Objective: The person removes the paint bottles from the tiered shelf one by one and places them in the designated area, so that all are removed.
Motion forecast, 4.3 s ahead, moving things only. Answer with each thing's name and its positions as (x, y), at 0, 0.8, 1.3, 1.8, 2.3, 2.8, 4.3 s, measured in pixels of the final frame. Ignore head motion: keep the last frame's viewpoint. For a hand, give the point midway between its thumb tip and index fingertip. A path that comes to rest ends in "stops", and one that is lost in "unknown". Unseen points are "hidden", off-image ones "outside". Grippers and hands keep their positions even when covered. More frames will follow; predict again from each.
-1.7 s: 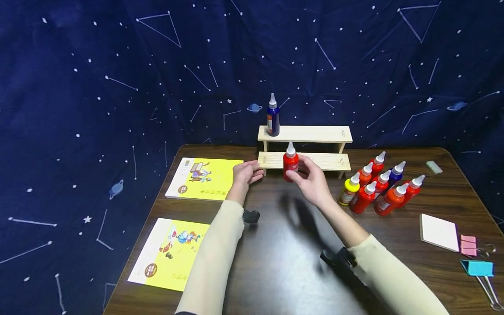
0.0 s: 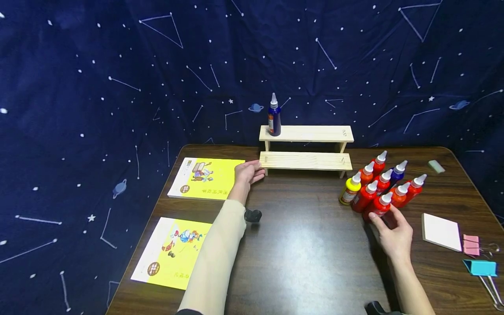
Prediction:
dark blue paint bottle: (274, 119) (274, 119) (274, 119) (275, 117) (275, 127) (314, 182) hidden
right hand: (366, 207) (364, 201) (285, 148) (267, 115) (266, 125) (304, 177) unknown

